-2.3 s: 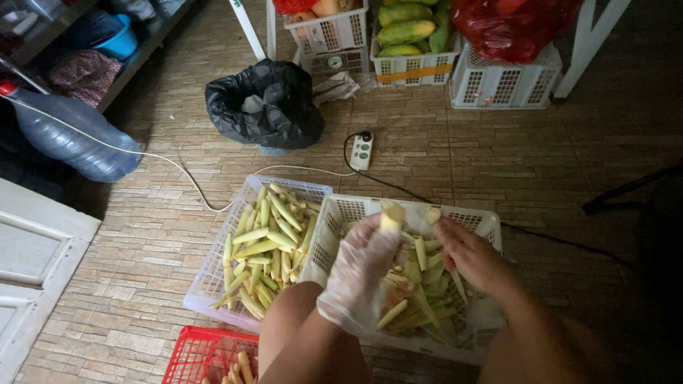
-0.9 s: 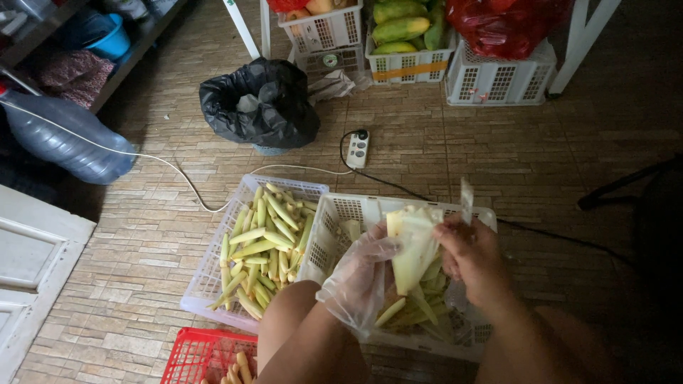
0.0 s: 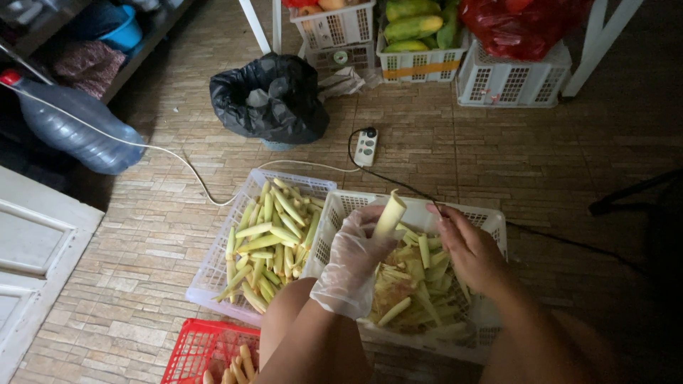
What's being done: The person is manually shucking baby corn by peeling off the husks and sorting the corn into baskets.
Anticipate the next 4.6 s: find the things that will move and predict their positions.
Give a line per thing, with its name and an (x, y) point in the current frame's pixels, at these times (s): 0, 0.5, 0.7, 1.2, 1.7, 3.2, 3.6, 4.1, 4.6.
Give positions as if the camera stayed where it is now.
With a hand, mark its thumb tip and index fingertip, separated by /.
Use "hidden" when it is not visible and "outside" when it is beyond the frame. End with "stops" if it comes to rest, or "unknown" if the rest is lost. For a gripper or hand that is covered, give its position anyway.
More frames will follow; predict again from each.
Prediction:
baby corn ear: (388, 218) (395, 217) (395, 217) (406, 226) (400, 222) (403, 222) (410, 238) (399, 229) (395, 223)
small red-handled knife: (439, 211) (417, 232) (416, 230) (416, 231) (418, 231) (419, 228) (418, 231) (447, 243) (427, 264)
left hand: (407, 238)/(392, 213) (402, 238)/(388, 217) (404, 235)/(389, 215) (409, 242)/(403, 228) (413, 242)/(397, 221) (404, 233)/(401, 221) (406, 233)/(413, 232) (391, 222)/(403, 222) (391, 228)/(394, 209)
right hand: (444, 223)/(432, 207) (432, 241)/(419, 204) (434, 238)/(421, 204) (432, 240)/(426, 209) (435, 238)/(425, 200) (435, 236)/(427, 203) (434, 237)/(424, 200) (457, 221)/(435, 205) (425, 233)/(407, 218)

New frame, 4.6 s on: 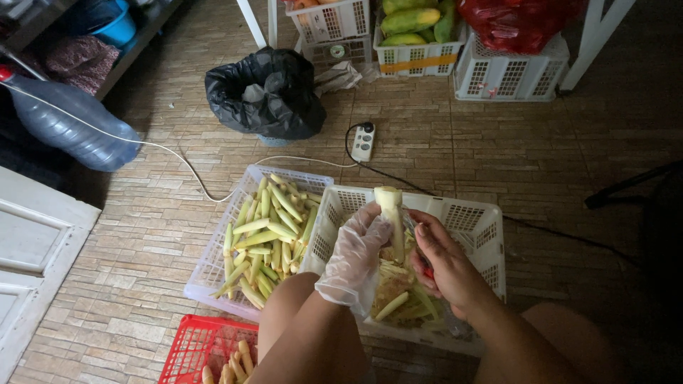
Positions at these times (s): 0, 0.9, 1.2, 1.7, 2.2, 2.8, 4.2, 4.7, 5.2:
baby corn ear: (393, 221) (360, 206) (391, 217) (399, 219) (421, 232) (423, 241) (458, 203) (444, 217) (457, 202)
small red-handled knife: (424, 261) (423, 232) (423, 223) (433, 219) (448, 211) (460, 205) hidden (472, 201) (498, 200)
left hand: (389, 225)/(391, 206) (357, 201)/(350, 184) (400, 223)/(398, 215) (396, 219)/(398, 217) (412, 233)/(421, 233) (412, 219)/(430, 228) (401, 240)/(394, 239) (440, 248)/(430, 222) (415, 229)/(408, 244)
right hand: (422, 230)/(405, 215) (417, 237)/(411, 218) (402, 240)/(410, 240) (416, 226)/(416, 230) (423, 230)/(427, 219) (444, 227)/(428, 214) (463, 205)/(471, 199) (447, 210)/(452, 213) (483, 186)/(472, 192)

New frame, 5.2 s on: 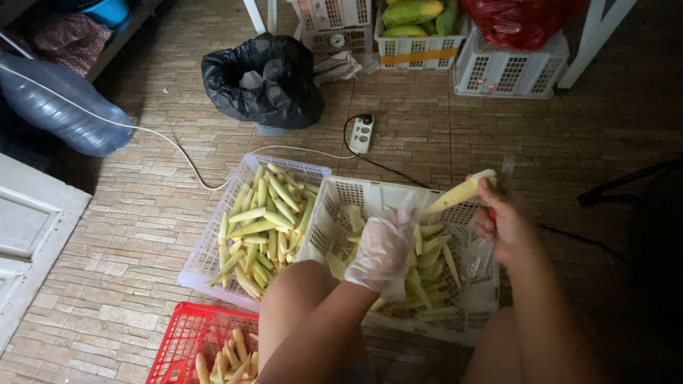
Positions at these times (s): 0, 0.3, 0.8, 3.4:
baby corn ear: (459, 193) (464, 189) (445, 194) hidden
small red-handled knife: (499, 192) (495, 211) (482, 205) hidden
left hand: (416, 219)/(407, 234) (435, 250)/(396, 199) (409, 243)/(405, 221) (246, 251)/(248, 253)
right hand: (485, 177)/(474, 183) (488, 181)/(482, 187) (469, 187)/(465, 200) (482, 211)/(476, 186)

